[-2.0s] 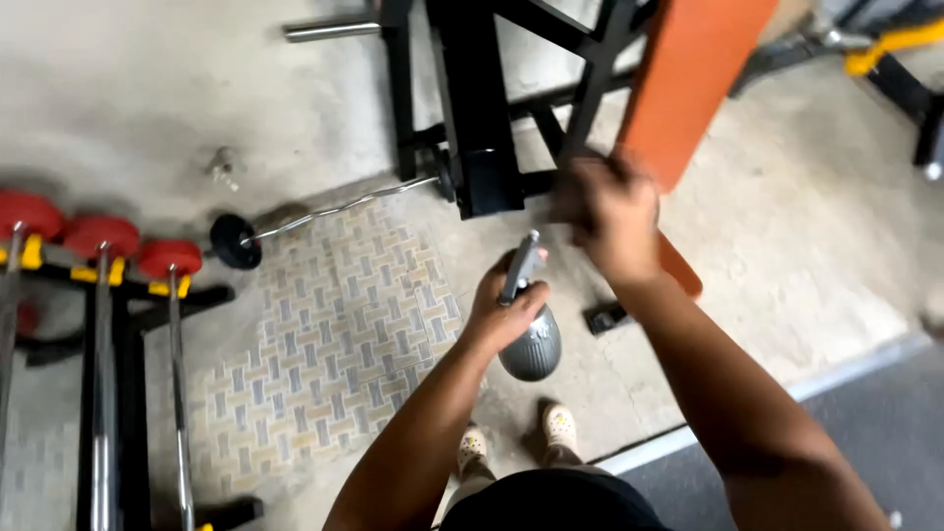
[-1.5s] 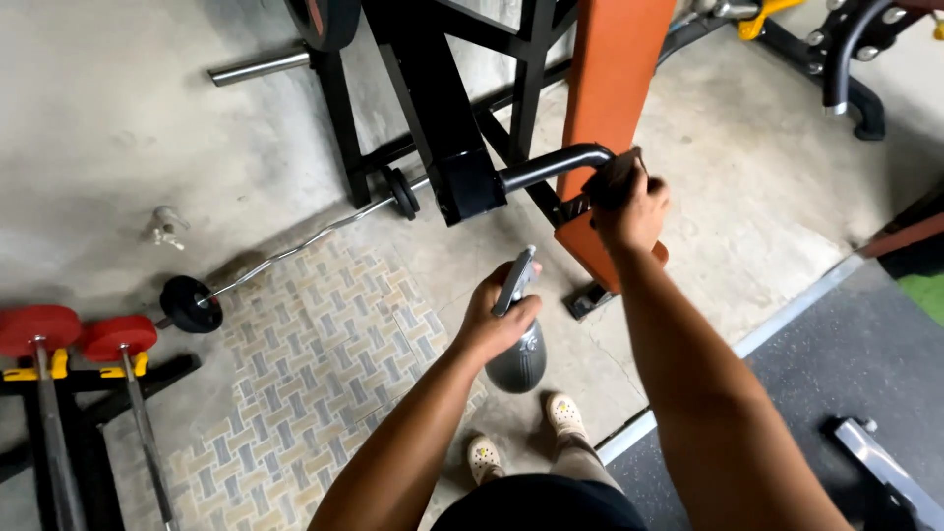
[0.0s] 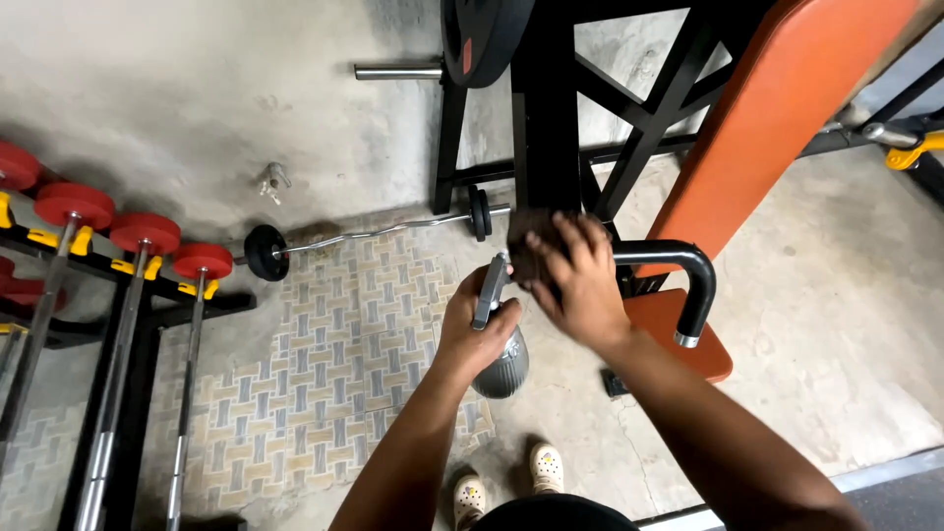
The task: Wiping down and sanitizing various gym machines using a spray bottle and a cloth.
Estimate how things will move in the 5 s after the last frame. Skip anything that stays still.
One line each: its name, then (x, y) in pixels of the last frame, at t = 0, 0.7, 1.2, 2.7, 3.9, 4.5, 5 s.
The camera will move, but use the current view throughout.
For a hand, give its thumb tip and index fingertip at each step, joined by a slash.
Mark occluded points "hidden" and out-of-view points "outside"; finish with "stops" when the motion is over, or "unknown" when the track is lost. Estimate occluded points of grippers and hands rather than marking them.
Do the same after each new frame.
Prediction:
grey spray bottle: (499, 344) (447, 352) (431, 328) (421, 176) (393, 196) (366, 98) (364, 82)
dark brown cloth: (540, 245) (521, 192) (518, 187) (495, 185) (499, 291) (482, 0) outside
left hand: (513, 304)/(507, 271) (468, 319)/(472, 285) (454, 291)/(461, 258) (451, 157)/(473, 144) (424, 181)/(447, 167) (389, 75)/(415, 65) (385, 61)/(413, 51)
right hand: (529, 275)/(533, 226) (501, 234)/(504, 182) (514, 218)/(558, 162) (475, 201)/(490, 175) (477, 326)/(482, 287) (460, 48)/outside (486, 8)/outside

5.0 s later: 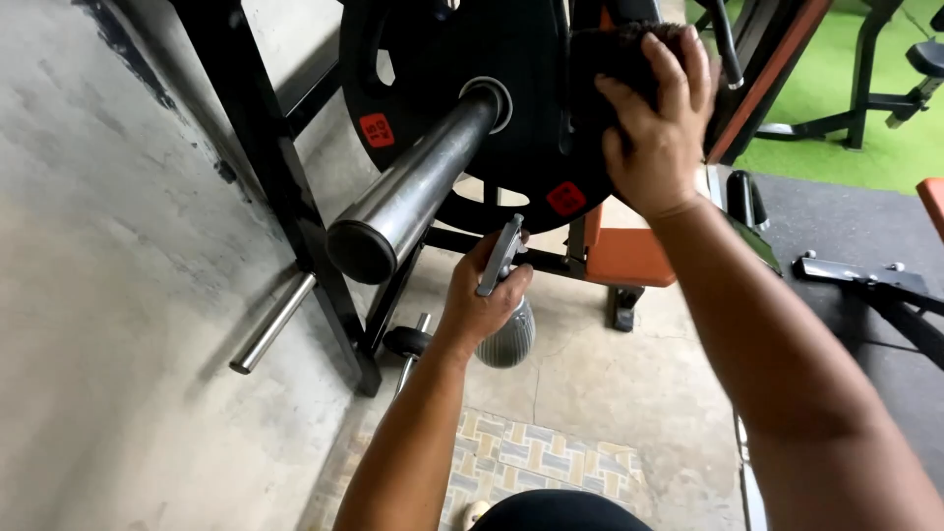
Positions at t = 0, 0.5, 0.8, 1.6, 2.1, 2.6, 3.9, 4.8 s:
grey spray bottle: (504, 313) (493, 320) (500, 275) (496, 285) (540, 244) (528, 227) (301, 195) (290, 212)
dark brown cloth: (627, 74) (532, 269) outside (574, 165) outside outside outside (388, 4)
left hand: (525, 269)/(521, 237) (509, 269)/(509, 240) (516, 216)/(507, 180) (523, 230)/(521, 193) (566, 185)/(565, 149) (550, 168)/(542, 138) (316, 142)/(330, 109) (306, 164)/(318, 136)
right hand: (613, 131)/(590, 98) (540, 283)/(522, 272) (549, 91)/(522, 31) (548, 209)/(525, 198) (508, 10)/outside (619, 7)/outside (468, 57)/(421, 23) (363, 84)/(347, 32)

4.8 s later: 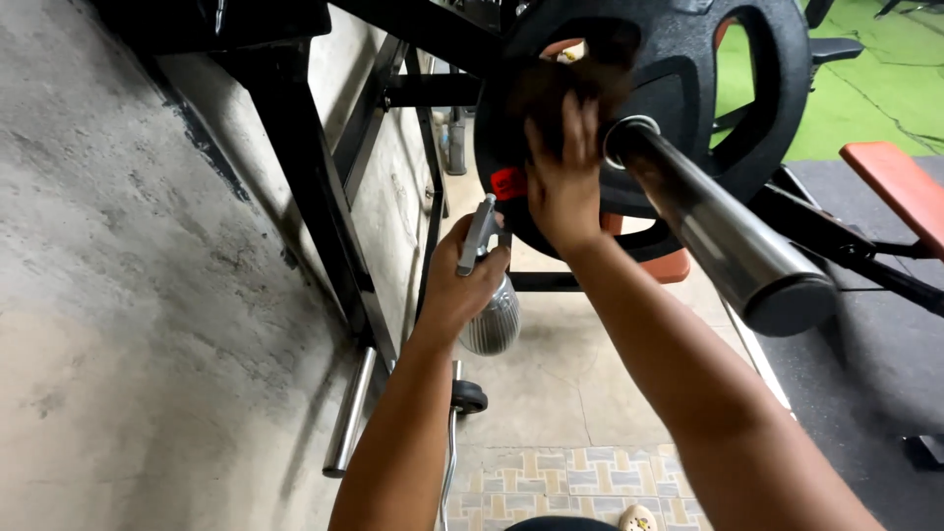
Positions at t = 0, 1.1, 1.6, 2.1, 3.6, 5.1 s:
grey spray bottle: (488, 299) (539, 323) (632, 352) (617, 359) (569, 336) (628, 368)
dark brown cloth: (568, 91) (579, 250) (773, 101) (646, 232) (641, 152) (729, 311)
left hand: (505, 251)/(501, 221) (556, 276)/(550, 246) (670, 286)/(642, 246) (624, 299)/(609, 283) (591, 288)/(583, 252) (656, 315)/(655, 278)
right hand: (530, 164)/(526, 121) (597, 286)/(594, 260) (724, 202)/(757, 150) (636, 261)/(642, 252) (685, 103)/(653, 159) (782, 209)/(737, 233)

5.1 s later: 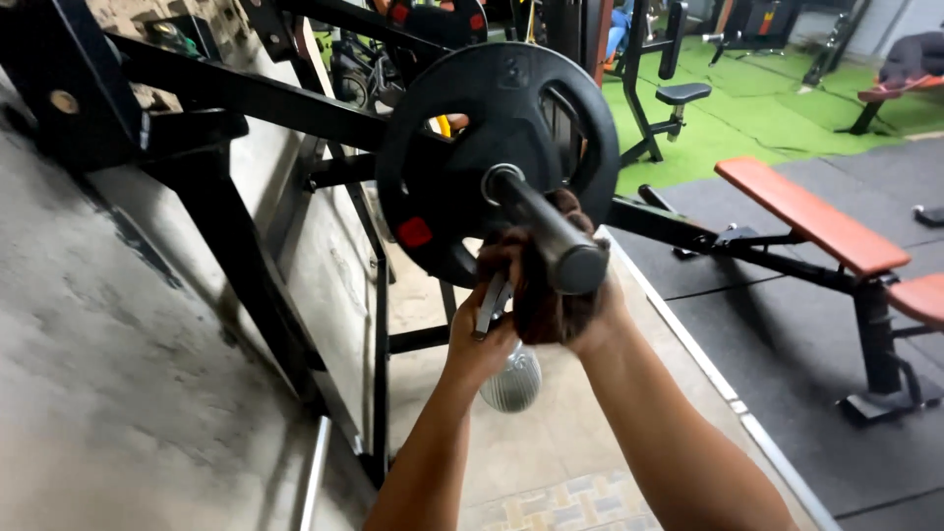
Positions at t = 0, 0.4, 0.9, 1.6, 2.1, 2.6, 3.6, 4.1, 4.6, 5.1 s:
grey spray bottle: (509, 364) (611, 346) (657, 325) (661, 313) (740, 296) (764, 266) (726, 194) (695, 131) (585, 133) (539, 130)
dark brown cloth: (543, 288) (705, 266) (712, 240) (650, 224) (720, 257) (729, 207) (648, 207) (673, 201) (604, 114) (526, 104)
left hand: (520, 313)/(516, 283) (613, 300)/(608, 282) (652, 287)/(645, 267) (667, 283)/(657, 273) (740, 266)/(731, 252) (746, 240)/(733, 227) (718, 182)/(708, 169) (685, 117)/(675, 107) (575, 106)/(564, 106) (524, 107)/(513, 107)
right hand: (560, 203)/(528, 225) (698, 236)/(680, 228) (704, 240)/(707, 228) (653, 247)/(645, 201) (734, 268)/(728, 242) (746, 200)/(723, 177) (662, 224)/(660, 201) (687, 199)/(678, 188) (608, 90)/(588, 103) (523, 82)/(509, 94)

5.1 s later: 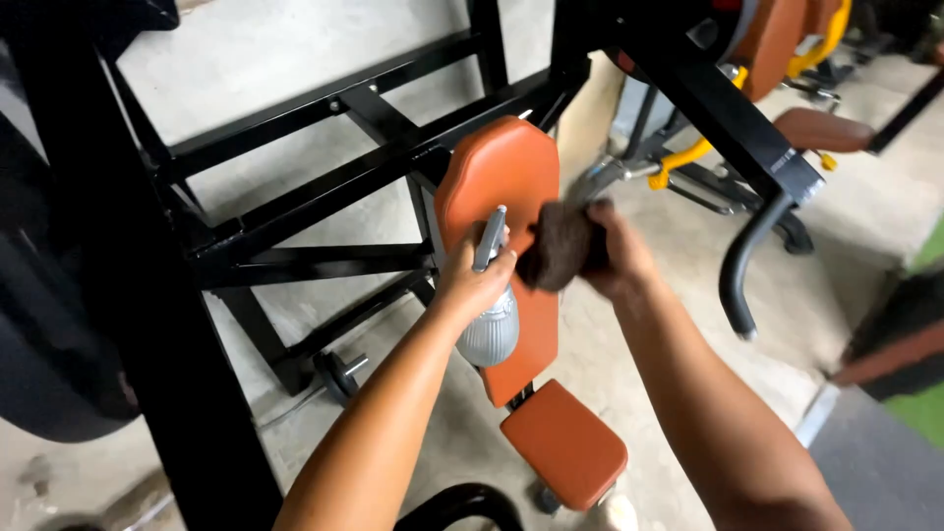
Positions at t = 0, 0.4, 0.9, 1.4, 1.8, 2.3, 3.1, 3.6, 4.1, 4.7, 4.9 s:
grey spray bottle: (488, 310) (493, 281) (527, 234) (553, 236) (549, 227) (548, 230) (561, 223) (552, 233) (550, 225) (598, 279) (585, 281)
dark brown cloth: (561, 245) (491, 148) (519, 145) (604, 173) (564, 152) (536, 118) (518, 128) (521, 117) (571, 211) (571, 182) (558, 247)
left hand: (509, 252)/(502, 234) (489, 221)/(468, 209) (510, 184)/(486, 162) (548, 177)/(532, 166) (556, 158)/(536, 161) (539, 170)/(510, 162) (552, 188)/(526, 152) (543, 192)/(510, 169) (537, 191)/(515, 166) (582, 261)/(568, 243) (571, 261)/(551, 246)
right hand: (592, 206)/(557, 202) (481, 211)/(481, 152) (513, 199)/(492, 163) (624, 157)/(617, 143) (545, 206)/(558, 151) (498, 168)/(516, 117) (520, 144)/(500, 103) (515, 131)/(503, 111) (573, 194)/(570, 176) (562, 202)/(580, 164) (554, 255)/(563, 230)

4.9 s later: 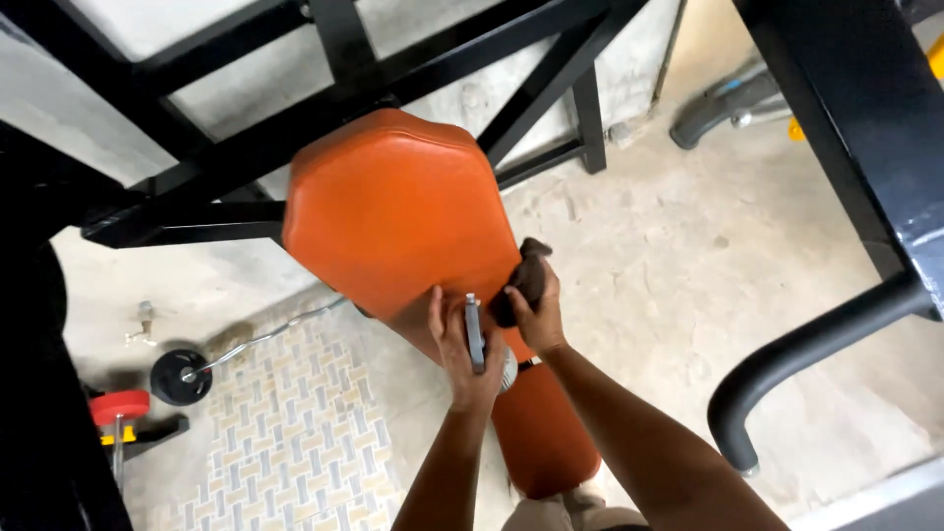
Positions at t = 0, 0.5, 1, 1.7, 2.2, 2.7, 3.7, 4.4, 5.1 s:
grey spray bottle: (494, 358) (383, 368) (359, 425) (371, 481) (407, 451) (446, 440) (479, 423) (478, 389) (460, 446)
dark brown cloth: (522, 280) (418, 227) (296, 179) (395, 344) (432, 285) (488, 357) (524, 289) (526, 318) (493, 346)
left hand: (487, 327)/(469, 300) (355, 333)/(321, 312) (339, 386)/(311, 366) (355, 437)/(338, 404) (397, 409)/(384, 375) (443, 396)/(430, 367) (481, 384)/(468, 358) (491, 335)/(487, 333) (451, 408)/(438, 383)
right hand: (511, 290)/(539, 258) (418, 288)/(375, 258) (317, 257)/(262, 202) (422, 377)/(396, 373) (429, 330)/(408, 299) (490, 370)/(482, 351) (511, 292)/(549, 279) (511, 344)/(535, 318) (492, 356)/(501, 334)

